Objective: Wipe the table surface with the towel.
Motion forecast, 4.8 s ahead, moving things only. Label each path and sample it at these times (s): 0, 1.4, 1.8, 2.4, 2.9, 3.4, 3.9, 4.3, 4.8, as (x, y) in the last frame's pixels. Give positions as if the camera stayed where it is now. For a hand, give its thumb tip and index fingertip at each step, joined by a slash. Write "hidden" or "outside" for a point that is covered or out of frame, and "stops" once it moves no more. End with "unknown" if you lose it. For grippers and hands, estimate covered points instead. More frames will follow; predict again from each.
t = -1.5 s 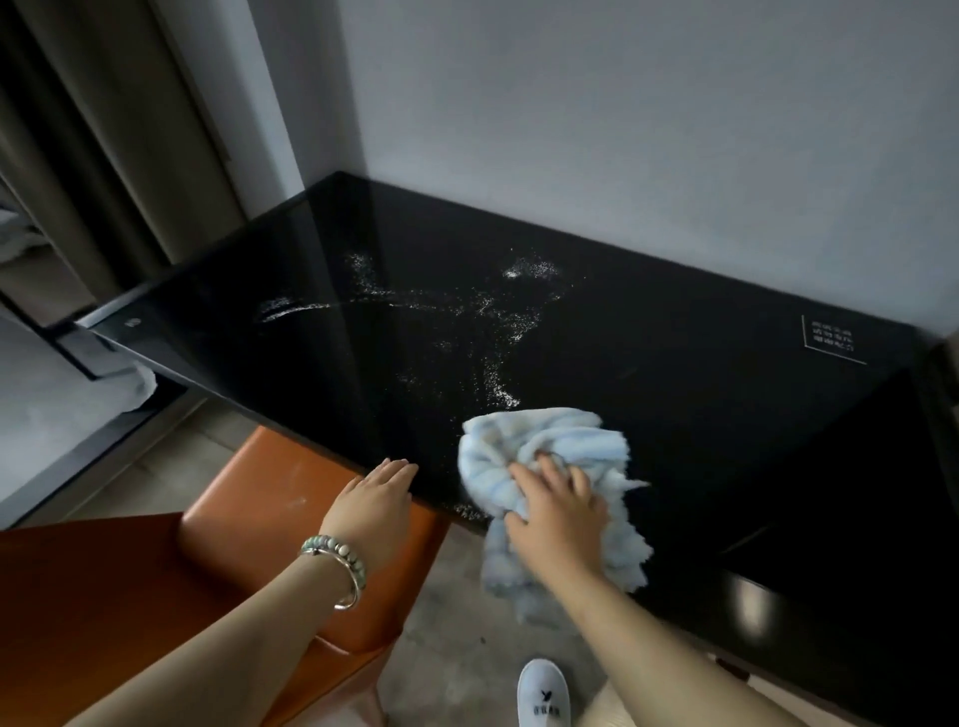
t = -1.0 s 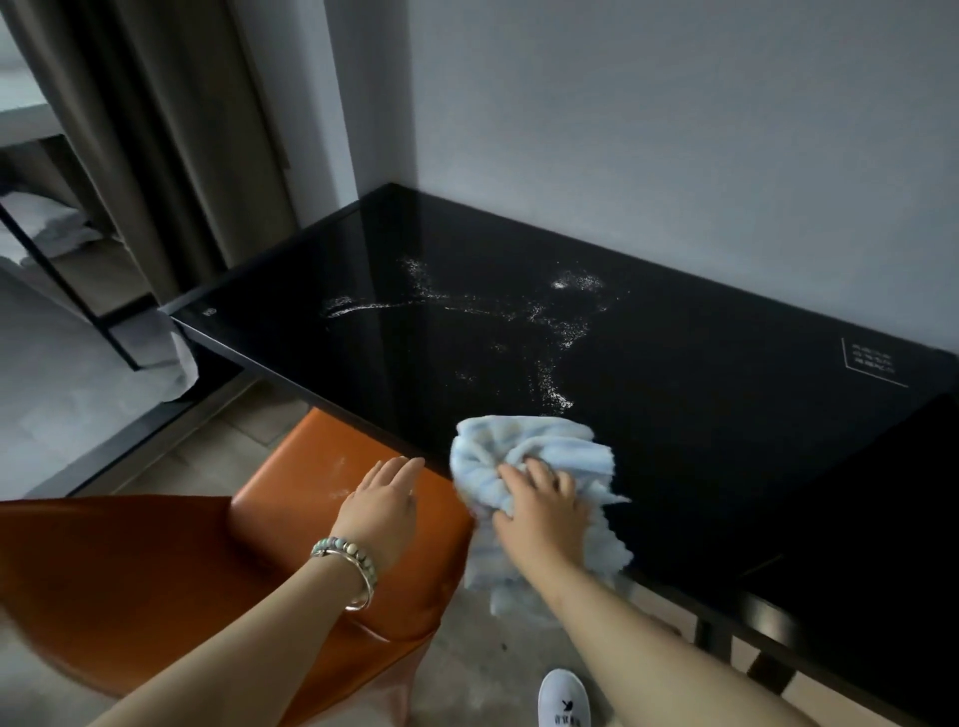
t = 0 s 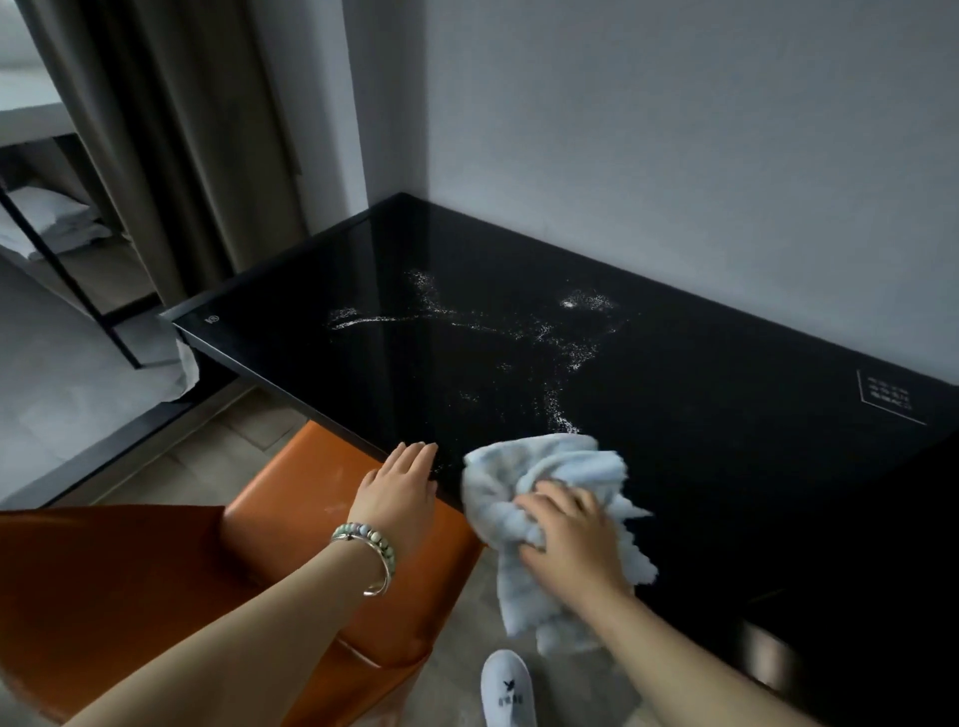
light blue striped towel: (551, 522) (523, 450) (523, 459) (450, 476) (612, 440) (670, 404) (678, 387) (643, 369) (626, 356)
left hand: (432, 468)/(432, 428) (347, 435)/(351, 401) (304, 440)/(311, 404) (365, 424)/(378, 388) (514, 408)/(493, 371) (538, 405)/(508, 356) (535, 386)/(495, 335) (537, 372)/(489, 322) (535, 374)/(488, 324)
right hand: (520, 534)/(509, 500) (475, 458)/(492, 418) (482, 455)/(501, 424) (441, 480)/(429, 473) (570, 435)/(583, 412) (640, 389)/(639, 371) (639, 380)/(659, 357) (622, 364)/(611, 346) (604, 348)/(593, 330)

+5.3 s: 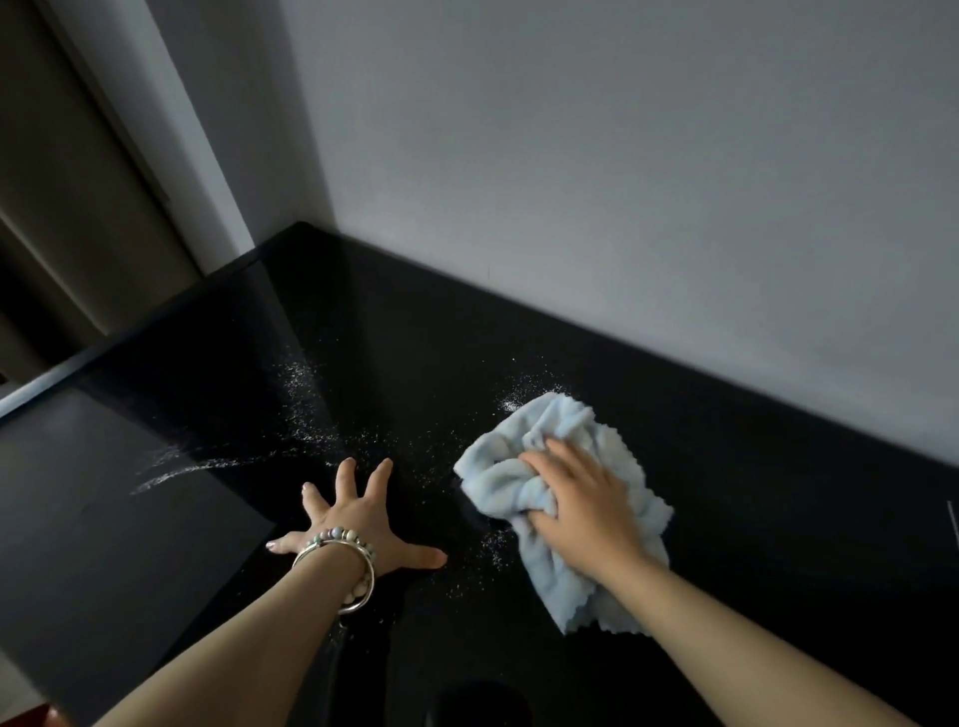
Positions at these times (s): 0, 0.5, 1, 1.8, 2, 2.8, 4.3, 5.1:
light blue striped towel: (566, 502) (573, 482) (617, 457) (669, 427) (600, 451) (670, 485) (714, 532) (807, 454)
left hand: (449, 557)/(388, 453) (448, 555)/(388, 453) (449, 558)/(389, 455) (450, 555)/(387, 451) (448, 554)/(386, 451) (448, 554)/(383, 452) (551, 476)/(556, 429) (586, 464)/(567, 407)
right hand: (526, 496)/(527, 443) (538, 487)/(530, 435) (587, 447)/(585, 409) (623, 400)/(641, 386) (571, 442)/(568, 415) (606, 463)/(631, 434) (675, 538)/(675, 495) (756, 420)/(781, 400)

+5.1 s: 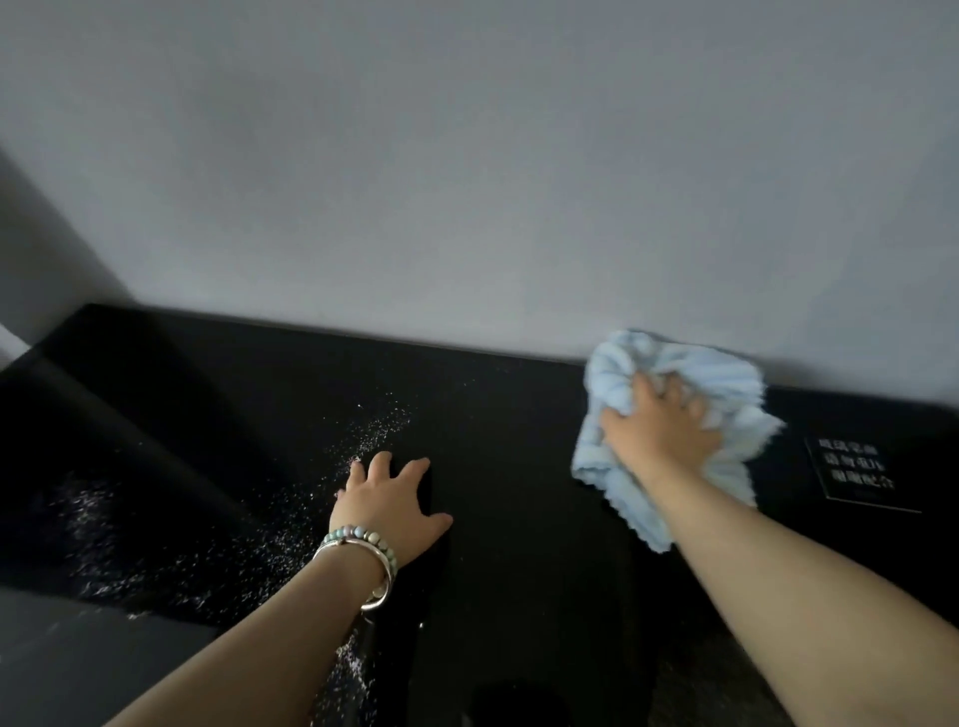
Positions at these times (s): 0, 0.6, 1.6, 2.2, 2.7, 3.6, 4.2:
light blue striped towel: (670, 423) (563, 393) (539, 561) (636, 586) (698, 649) (793, 722) outside
left hand: (451, 508)/(425, 446) (330, 466)/(314, 427) (336, 514)/(328, 466) (329, 685)/(309, 607) (320, 703)/(316, 626) (314, 725)/(316, 648) outside/(318, 652)
right hand: (615, 402)/(636, 372) (522, 372)/(535, 349) (497, 542)/(496, 525) (568, 579)/(575, 516) (619, 627)/(632, 574) (689, 669)/(731, 622) outside

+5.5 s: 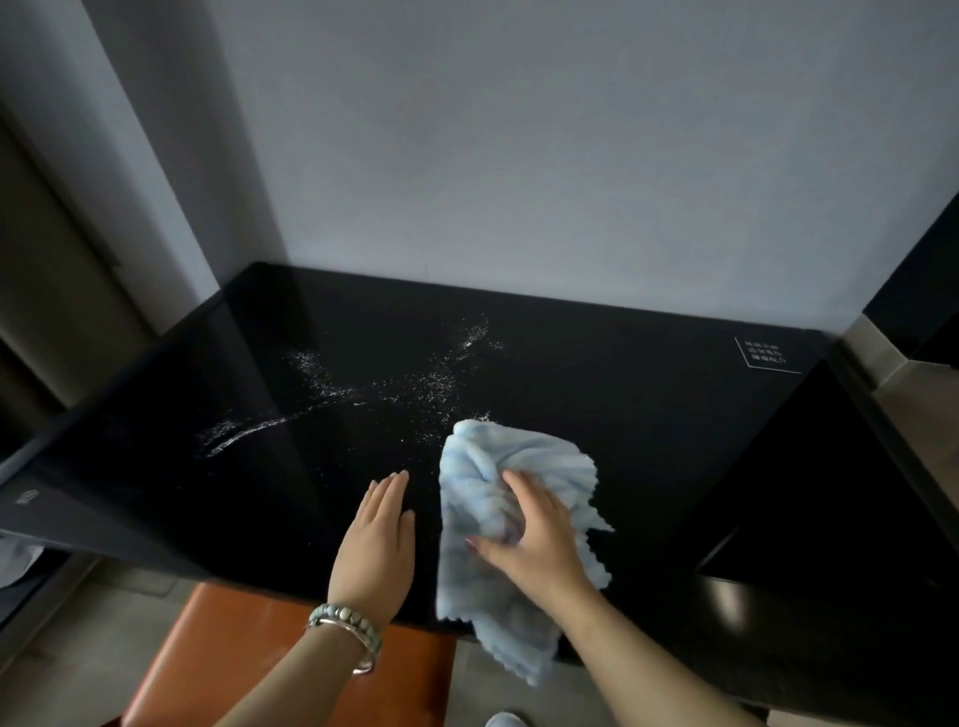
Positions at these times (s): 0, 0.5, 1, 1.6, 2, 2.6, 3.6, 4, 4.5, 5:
light blue striped towel: (514, 532) (498, 527) (498, 529) (444, 524) (432, 538) (450, 543) (425, 520) (407, 460) (446, 431) (456, 438)
left hand: (405, 501)/(399, 459) (536, 516)/(529, 466) (480, 502)/(473, 483) (507, 504)/(476, 458) (494, 517)/(474, 478) (501, 551)/(485, 529) (480, 523)/(447, 470) (435, 440)/(417, 397) (473, 421)/(464, 370) (486, 418)/(474, 380)
right hand: (475, 524)/(500, 465) (539, 530)/(531, 497) (537, 516)/(530, 494) (562, 519)/(555, 481) (567, 529)/(554, 496) (572, 527)/(554, 508) (562, 539)/(555, 495) (539, 452)/(535, 419) (539, 440)/(535, 414) (558, 426)/(544, 393)

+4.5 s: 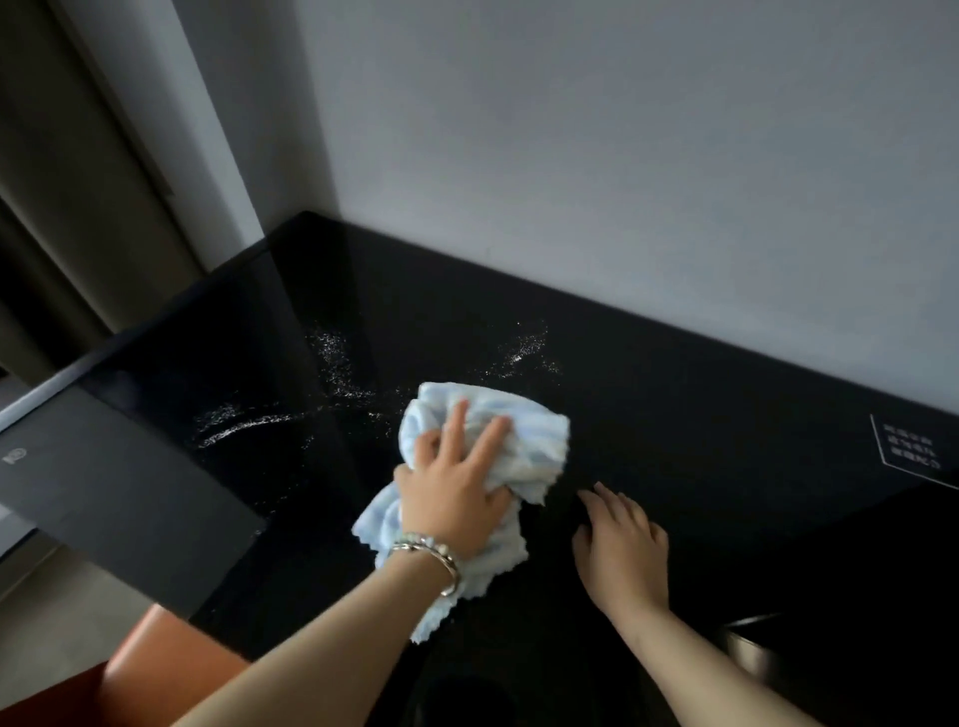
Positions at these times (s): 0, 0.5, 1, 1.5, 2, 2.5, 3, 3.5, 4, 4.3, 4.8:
light blue striped towel: (462, 487) (475, 489) (511, 452) (582, 426) (586, 392) (640, 429) (600, 407) (653, 353) (641, 348) (567, 347) (468, 369)
left hand: (498, 481)/(500, 412) (517, 473)/(512, 418) (547, 449)/(547, 398) (622, 432)/(627, 382) (617, 391)/(628, 352) (676, 418)/(682, 373) (632, 401)/(637, 358) (684, 344)/(684, 314) (661, 344)/(677, 314) (593, 336)/(599, 303) (495, 350)/(494, 315)
right hand: (577, 517)/(579, 477) (605, 505)/(597, 455) (607, 482)/(611, 437) (660, 421)/(687, 379) (672, 424)/(675, 390) (745, 416)/(750, 388) (725, 439)/(728, 408) (739, 405)/(736, 382) (722, 400)/(727, 385) (674, 370)/(679, 358) (572, 374)/(575, 351)

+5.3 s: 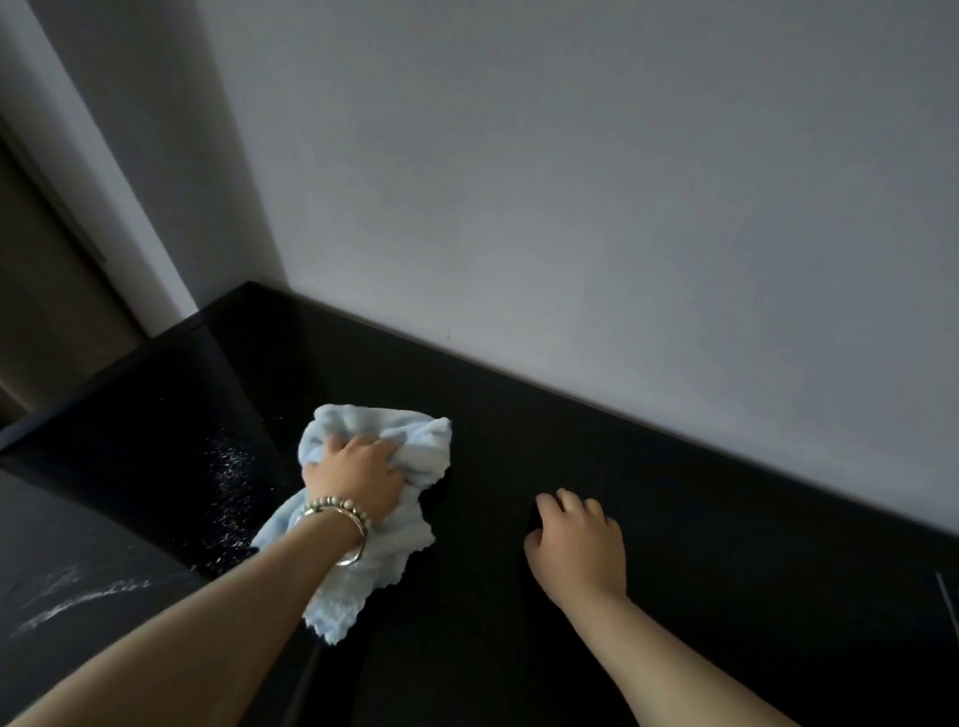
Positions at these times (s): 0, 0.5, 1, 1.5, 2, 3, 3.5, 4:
light blue striped towel: (364, 499) (486, 410) (394, 473) (242, 602) hidden hidden outside outside
left hand: (395, 458)/(401, 434) (525, 411)/(525, 370) (430, 468)/(438, 422) (293, 564)/(305, 481) unknown
right hand: (527, 517)/(530, 480) (538, 575)/(540, 531) (536, 514)/(534, 472) (426, 563)/(424, 493) outside unknown

